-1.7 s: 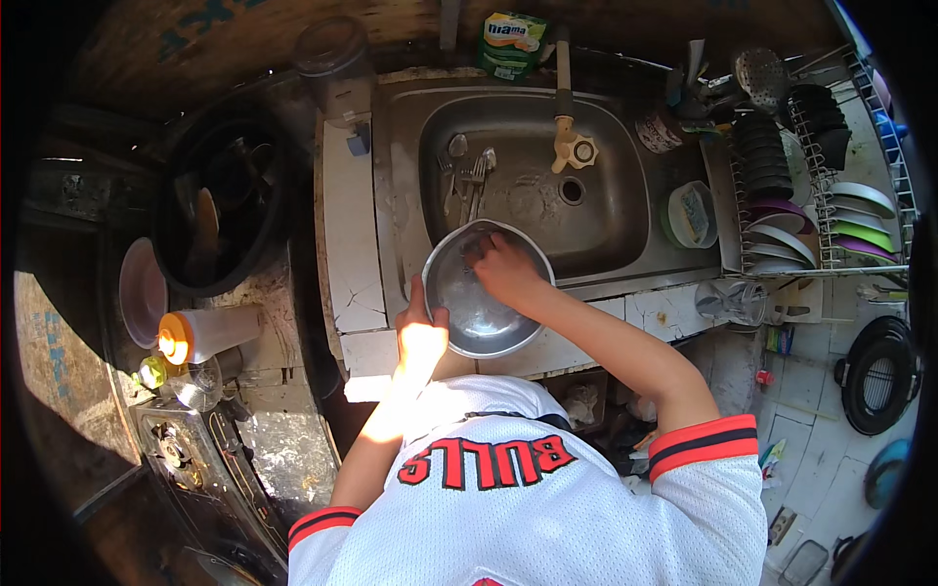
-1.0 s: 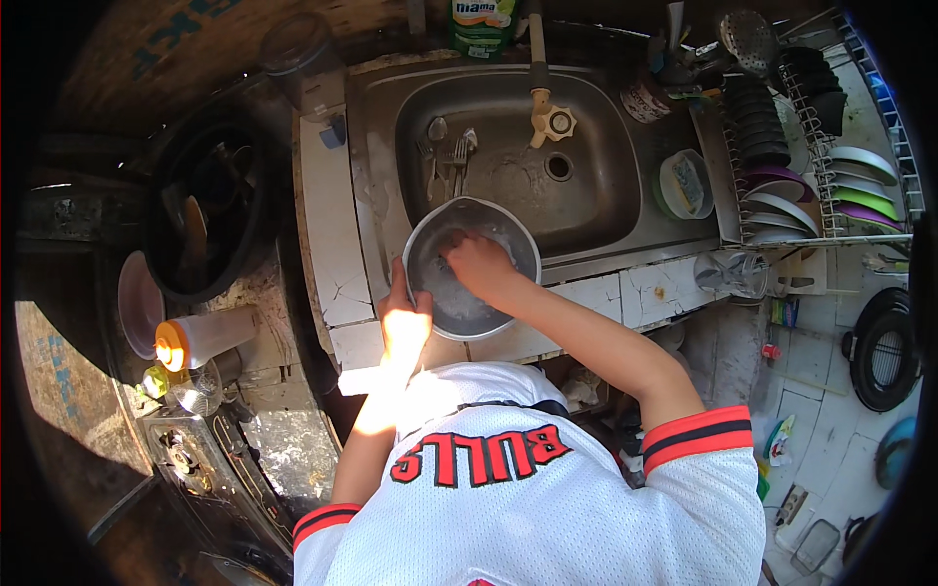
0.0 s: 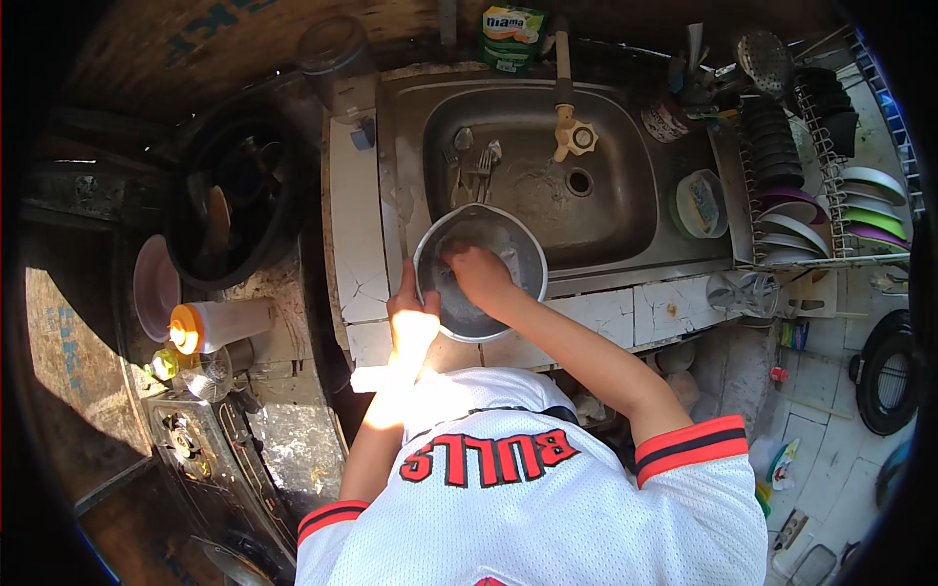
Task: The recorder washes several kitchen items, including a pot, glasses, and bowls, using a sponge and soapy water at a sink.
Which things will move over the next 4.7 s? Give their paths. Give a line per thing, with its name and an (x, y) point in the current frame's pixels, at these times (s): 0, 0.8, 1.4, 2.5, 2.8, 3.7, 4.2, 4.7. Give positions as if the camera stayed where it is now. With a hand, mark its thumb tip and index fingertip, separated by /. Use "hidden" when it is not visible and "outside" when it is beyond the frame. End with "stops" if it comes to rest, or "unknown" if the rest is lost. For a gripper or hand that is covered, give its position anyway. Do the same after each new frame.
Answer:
aluminum pot with scorched bottom: (479, 272) (473, 276) (471, 261) (494, 243) (492, 241) (487, 220) (482, 187) (440, 205)
steel wool scourer: (451, 252) (487, 266) (508, 250) (682, 164) (684, 151) stops
yellow and blue dish sponge: (703, 204) (703, 204) (703, 204) (703, 204) (703, 204) (645, 194) (511, 212) (477, 131)
left hand: (428, 295)/(406, 261) (424, 297)/(401, 264) (423, 281)/(402, 249) (450, 269)/(431, 235) (451, 268)/(427, 237) (443, 254)/(435, 233) (461, 237)/(470, 230) (431, 255)/(437, 251)
right hand: (459, 271)/(452, 269) (480, 306)/(476, 308) (515, 273)/(495, 260) (670, 164)/(677, 167) (691, 184)/(701, 176) (645, 199)/(643, 176) (488, 242)/(486, 201) (461, 127)/(452, 135)

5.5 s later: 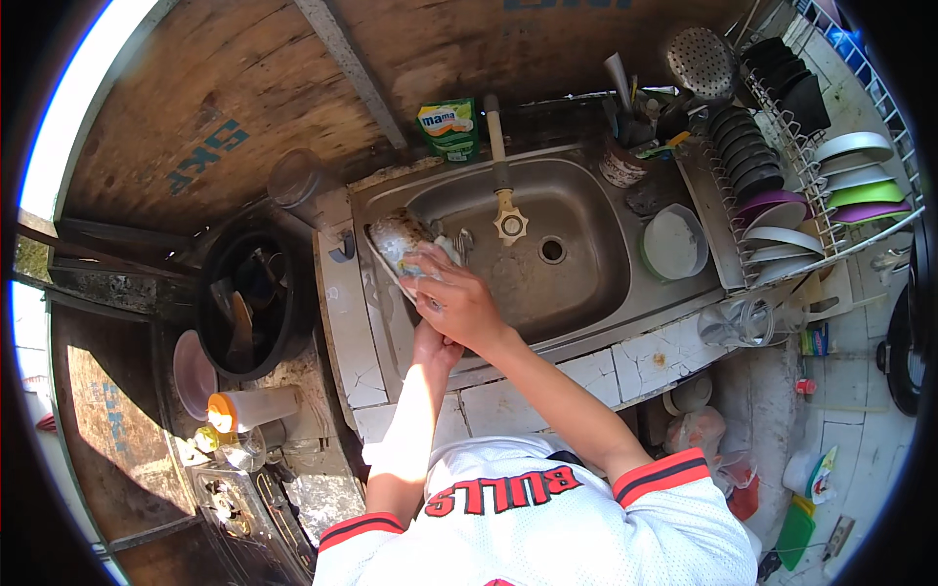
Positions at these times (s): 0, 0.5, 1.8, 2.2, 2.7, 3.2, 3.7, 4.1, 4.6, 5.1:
aluminum pot with scorched bottom: (406, 255) (421, 259) (452, 293) (456, 309) (467, 326) (480, 337) (477, 333) (490, 317) (544, 268) (562, 272)
yellow and blue dish sponge: (425, 264) (482, 304) (468, 313) (494, 239) (454, 253) (485, 262) (488, 260) (573, 294) (677, 240) (677, 240)
left hand: (438, 290)/(454, 289) (442, 303)/(449, 303) (431, 339)/(427, 313) (409, 345)/(391, 313) (410, 344)/(399, 303) (423, 348)/(410, 305) (428, 348)/(416, 302) (437, 333)/(427, 297) (499, 282)/(491, 255) (523, 274)/(528, 279)
right hand: (434, 293)/(421, 274) (477, 304)/(478, 290) (467, 316)/(467, 292) (485, 244)/(486, 234) (463, 276)/(447, 251) (493, 280)/(486, 260) (487, 278)/(480, 266) (565, 294)/(571, 283) (640, 258)/(648, 241) (567, 243)/(563, 237)

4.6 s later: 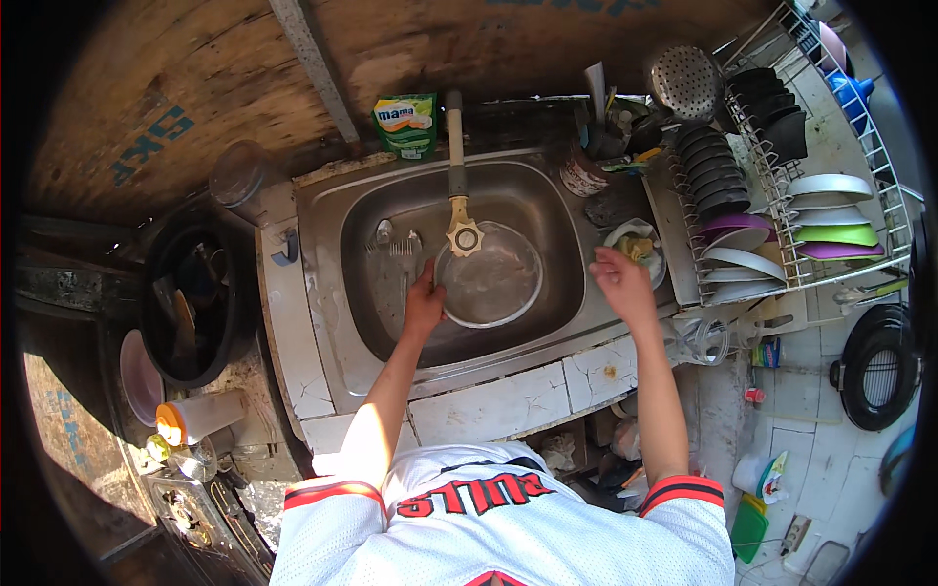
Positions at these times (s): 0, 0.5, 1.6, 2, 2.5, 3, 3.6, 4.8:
aluminum pot with scorched bottom: (488, 274) (508, 279) (433, 257) (502, 260) (524, 298) (429, 287) (441, 273) (487, 252)
left hand: (441, 289)/(433, 260) (466, 278)/(471, 284) (392, 272)/(403, 264) (455, 281)/(461, 279) (473, 272)/(479, 269) (384, 283)/(385, 264) (391, 270)/(385, 252) (420, 262)/(421, 253)
right hand: (592, 270)/(601, 252) (514, 251)/(510, 244) (483, 250)/(472, 249) (550, 263)/(539, 257) (568, 306)/(561, 295) (466, 274)/(465, 271) (479, 254)/(479, 238) (539, 247)/(538, 236)

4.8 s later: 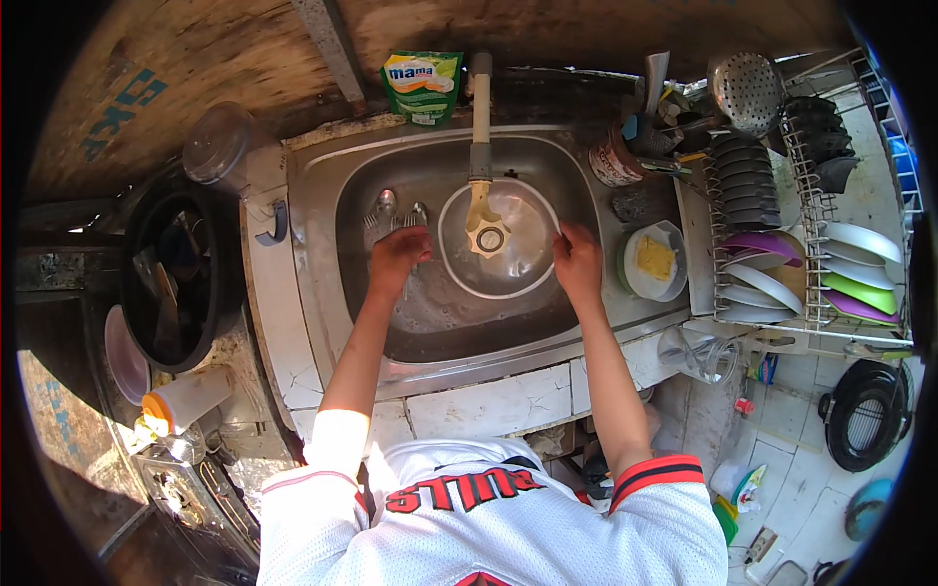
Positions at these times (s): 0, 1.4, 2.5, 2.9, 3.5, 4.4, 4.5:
aluminum pot with scorched bottom: (500, 239) (463, 254) (499, 233) (489, 224) (446, 220) (522, 276) (518, 273)
left hand: (423, 243)/(424, 231) (409, 257)/(404, 245) (441, 239)/(437, 234) (430, 228)/(424, 221) (390, 223)/(384, 216) (461, 260)/(467, 258) (456, 256)/(462, 254)
right hand: (558, 240)/(558, 227) (520, 244)/(523, 230) (555, 228)/(561, 222) (545, 225)/(551, 220) (507, 221)/(510, 216) (574, 265)/(577, 278) (570, 264)/(571, 276)

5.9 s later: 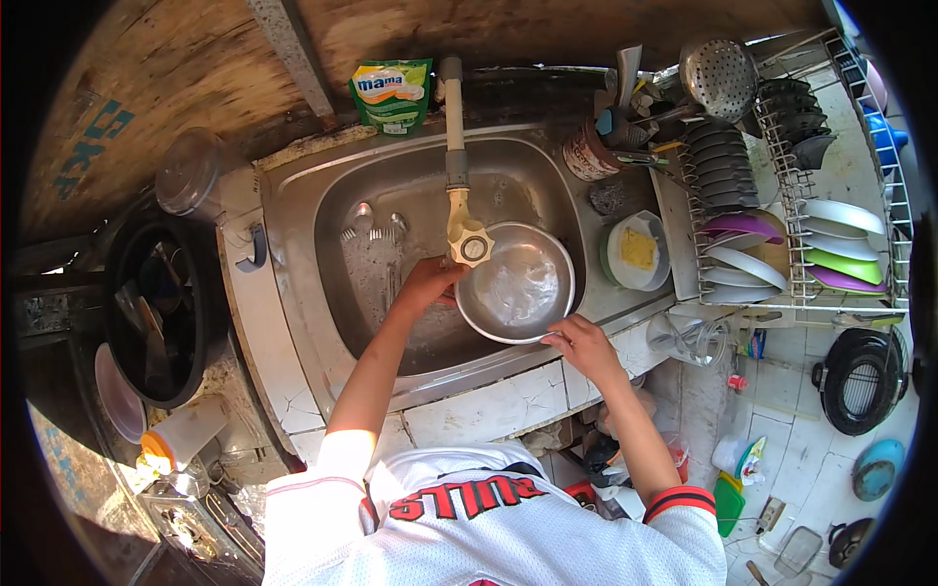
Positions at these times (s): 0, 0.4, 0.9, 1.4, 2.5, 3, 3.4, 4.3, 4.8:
aluminum pot with scorched bottom: (514, 283) (390, 243) (383, 259) (443, 308) (457, 299) (423, 282) (407, 243) (508, 277) (469, 277)
left hand: (463, 268)/(466, 273) (340, 263)/(334, 259) (330, 277)/(323, 278) (388, 291)/(388, 288) (384, 276)/(396, 272) (363, 277)/(366, 268) (355, 258)/(346, 245) (452, 294)/(460, 298) (414, 287)/(421, 293)
right hand: (548, 340)/(554, 330) (463, 252)/(458, 247) (438, 229)/(437, 226) (474, 272)/(481, 269) (511, 272)/(519, 277) (477, 260)/(481, 261) (458, 238)/(461, 210) (531, 215)/(543, 231) (501, 234)/(505, 248)

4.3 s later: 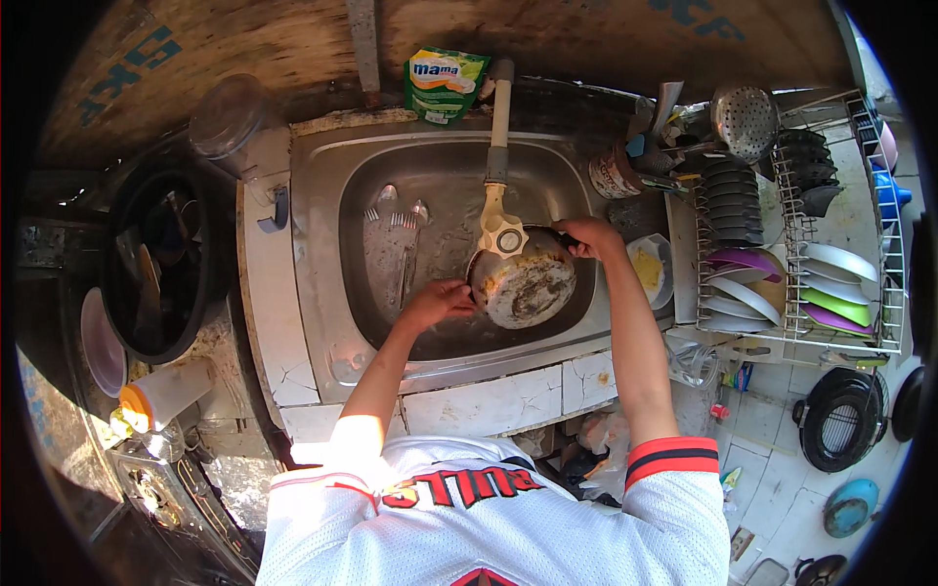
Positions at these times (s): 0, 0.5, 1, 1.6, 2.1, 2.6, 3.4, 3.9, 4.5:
aluminum pot with scorched bottom: (523, 278) (485, 273) (482, 266) (443, 263) (419, 277) (406, 267) (554, 279) (572, 289) (568, 309)
left hand: (466, 287)/(473, 292) (432, 274)/(437, 281) (433, 245)/(436, 257) (394, 229)/(398, 237) (365, 261)/(374, 263) (356, 265)/(363, 271) (462, 255)/(479, 237) (471, 273)/(473, 268) (378, 304)/(380, 292)
right hand: (553, 223)/(562, 240) (522, 237)/(523, 251) (523, 253)/(526, 259) (500, 259)/(501, 269) (480, 264)/(484, 267) (466, 230)/(464, 241) (611, 283)/(604, 271) (575, 359)/(583, 341) (589, 373)/(602, 351)

